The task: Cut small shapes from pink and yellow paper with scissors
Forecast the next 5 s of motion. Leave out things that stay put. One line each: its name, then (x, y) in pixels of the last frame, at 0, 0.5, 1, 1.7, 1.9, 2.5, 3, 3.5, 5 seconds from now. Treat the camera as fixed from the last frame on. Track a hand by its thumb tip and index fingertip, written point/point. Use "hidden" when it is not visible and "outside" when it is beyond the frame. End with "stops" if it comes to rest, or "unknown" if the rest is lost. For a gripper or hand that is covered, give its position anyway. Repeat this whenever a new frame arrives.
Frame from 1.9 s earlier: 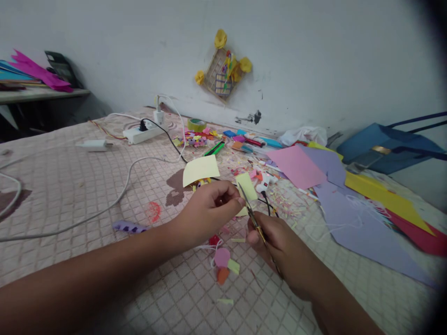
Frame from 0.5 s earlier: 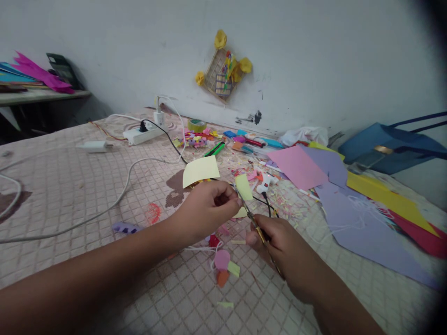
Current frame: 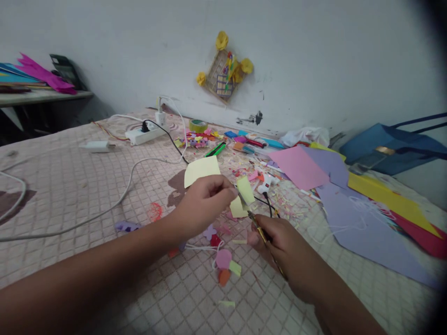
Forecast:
small yellow paper strip: (245, 190) (240, 197) (240, 197) (242, 197) (243, 196) (242, 194) (244, 197) (243, 197) (247, 192)
left hand: (238, 193)/(232, 204) (237, 185)/(243, 183) (236, 187)/(244, 186) (239, 187)/(247, 183) (240, 187)/(249, 181) (240, 200)/(248, 183) (241, 203)/(247, 189) (239, 204)/(246, 189) (244, 194)/(244, 183)
right hand: (242, 235)/(256, 245) (239, 241)/(257, 252) (239, 246)/(257, 252) (243, 240)/(255, 252) (247, 240)/(258, 254) (254, 238)/(262, 254) (252, 238)/(261, 255) unknown

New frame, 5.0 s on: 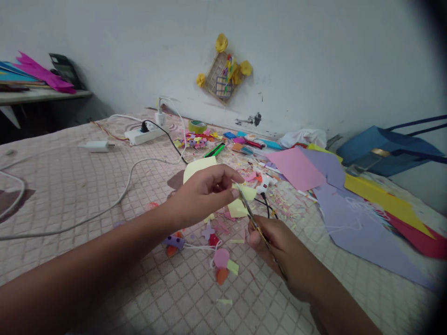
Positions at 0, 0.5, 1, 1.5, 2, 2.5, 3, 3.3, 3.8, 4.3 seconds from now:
gold-handled scissors: (253, 220) (253, 220) (254, 219) (254, 220) (254, 220) (254, 221) (254, 222) (253, 226) (258, 214) (247, 230)
small yellow paper strip: (244, 192) (246, 193) (245, 192) (246, 194) (247, 197) (248, 199) (247, 197) (242, 201) hidden hidden
left hand: (242, 194)/(242, 184) (242, 194)/(237, 169) (244, 197)/(239, 171) (243, 197)/(240, 172) (245, 201)/(241, 176) (247, 205)/(244, 179) (246, 194)/(246, 185) (245, 191)/(243, 192) (235, 190)/(232, 196) (230, 225)/(225, 222)
right hand: (246, 232)/(257, 248) (244, 232)/(255, 247) (243, 232)/(257, 245) (243, 232)/(253, 245) (242, 232)/(256, 245) (240, 233)/(256, 243) (240, 232)/(256, 244) (239, 232)/(253, 245) (244, 223)/(257, 231) (248, 256)/(250, 246)

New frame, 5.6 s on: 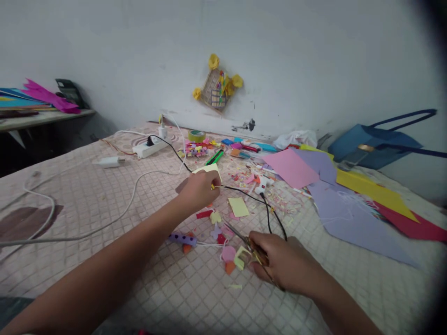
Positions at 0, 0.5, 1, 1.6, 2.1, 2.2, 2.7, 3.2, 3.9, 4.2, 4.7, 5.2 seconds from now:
gold-handled scissors: (250, 245) (341, 196) (243, 192) (267, 185) (273, 186) (274, 185) (271, 188) (270, 190) (274, 192) (264, 190) (246, 200) (268, 188)
small yellow paper strip: hidden hidden (223, 180) (234, 184) (239, 193) (240, 194) (242, 202) (240, 203) (242, 202) (235, 198) (232, 194) (236, 202)
pale yellow paper rectangle: (238, 207) (238, 207) (238, 207) (238, 207) (238, 207) (238, 207) (238, 207) (238, 207) (238, 207) (238, 207) (238, 207) (249, 191)
yellow paper offcut: (242, 254) (325, 223) stops
left hand: (216, 189)/(218, 189) (220, 188)/(227, 188) (226, 187)/(223, 188) (233, 187)/(227, 195) (240, 198)/(231, 205) (241, 199)/(234, 204) (245, 205)/(240, 208) (239, 207)/(235, 211) (241, 206)/(235, 209) (232, 200)/(230, 205) (225, 194)/(225, 199) (230, 200)/(229, 203)
right hand: (255, 267)/(257, 257) (331, 211)/(344, 213) (240, 212)/(242, 201) (242, 197)/(252, 195) (243, 198)/(252, 195) (243, 200)/(252, 196) (244, 203)/(252, 198) (243, 204)/(250, 201) (245, 204)/(253, 200) (243, 202)/(250, 202) (240, 218)/(249, 208) (246, 202)/(253, 199)

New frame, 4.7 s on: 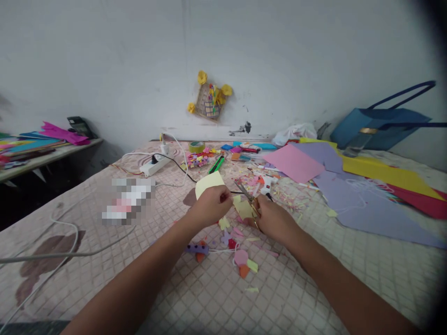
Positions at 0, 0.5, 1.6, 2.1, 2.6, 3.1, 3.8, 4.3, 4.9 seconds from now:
gold-handled scissors: (251, 202) (270, 188) (259, 194) (259, 194) (260, 194) (260, 195) (259, 196) (260, 198) (264, 196)
small yellow paper strip: (236, 198) (241, 206) (241, 207) (241, 206) (242, 206) (242, 206) hidden hidden hidden
pale yellow paper rectangle: (244, 209) (250, 194) (249, 213) (248, 213) (246, 211) (248, 214) (246, 216) (246, 216) (253, 214)
left hand: (230, 200)/(230, 205) (235, 205)/(235, 208) (235, 211)/(238, 212) (234, 207)/(232, 210) (230, 200)/(234, 207) (245, 209)/(236, 213) (245, 206)/(236, 218) (243, 205)/(236, 216) (236, 199)/(242, 202)
right hand: (248, 221)/(256, 210) (251, 204)/(258, 200) (250, 205)/(251, 217) (250, 210)/(252, 212) (249, 208)/(253, 214) (248, 210)/(252, 215) (245, 213)/(252, 217) (248, 213)/(254, 218) (255, 213)/(259, 214)

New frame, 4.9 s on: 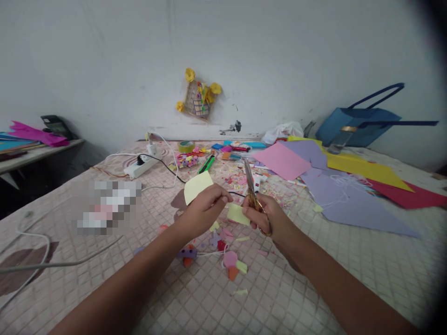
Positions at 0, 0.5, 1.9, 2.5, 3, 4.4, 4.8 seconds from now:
pale yellow paper rectangle: (238, 215) (238, 213) (233, 213) (233, 213) (234, 213) (230, 204) (229, 210)
left hand: (225, 200)/(231, 202) (230, 204)/(233, 201) (239, 209)/(235, 208) (239, 210)/(237, 209) (238, 210)/(240, 210) (239, 209)/(232, 213) (239, 217)/(228, 222)
right hand: (244, 213)/(248, 213) (241, 211)/(245, 212) (241, 215)/(241, 214) (241, 217)/(239, 214) (243, 217)/(239, 212) (240, 207)/(242, 211) (238, 214)/(240, 216)

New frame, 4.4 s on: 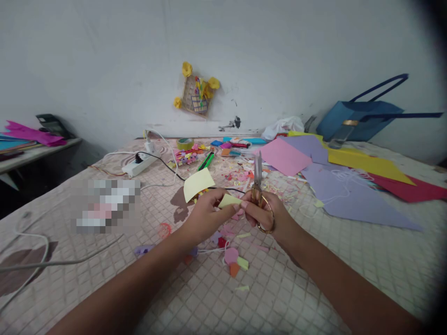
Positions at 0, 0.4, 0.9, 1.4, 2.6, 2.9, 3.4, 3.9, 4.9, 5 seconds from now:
gold-handled scissors: (258, 189) (251, 190) (250, 197) (261, 186) (246, 203) (260, 191) (259, 194) (239, 208) stops
pale yellow paper rectangle: (230, 201) (229, 207) (229, 212) (238, 202) (224, 185) (229, 190) (235, 198) (219, 184) (223, 186) (223, 186)
left hand: (240, 206)/(232, 210) (240, 214)/(229, 219) (236, 222)/(226, 223) unknown
right hand: (240, 204)/(243, 208) (239, 210)/(240, 213) (238, 217)/(242, 218) (244, 203)/(248, 207) (249, 220)/(242, 227) (250, 205)/(241, 208) (238, 211)/(247, 215) (237, 220)/(236, 229) (236, 221)/(240, 230) (236, 221)/(240, 230)

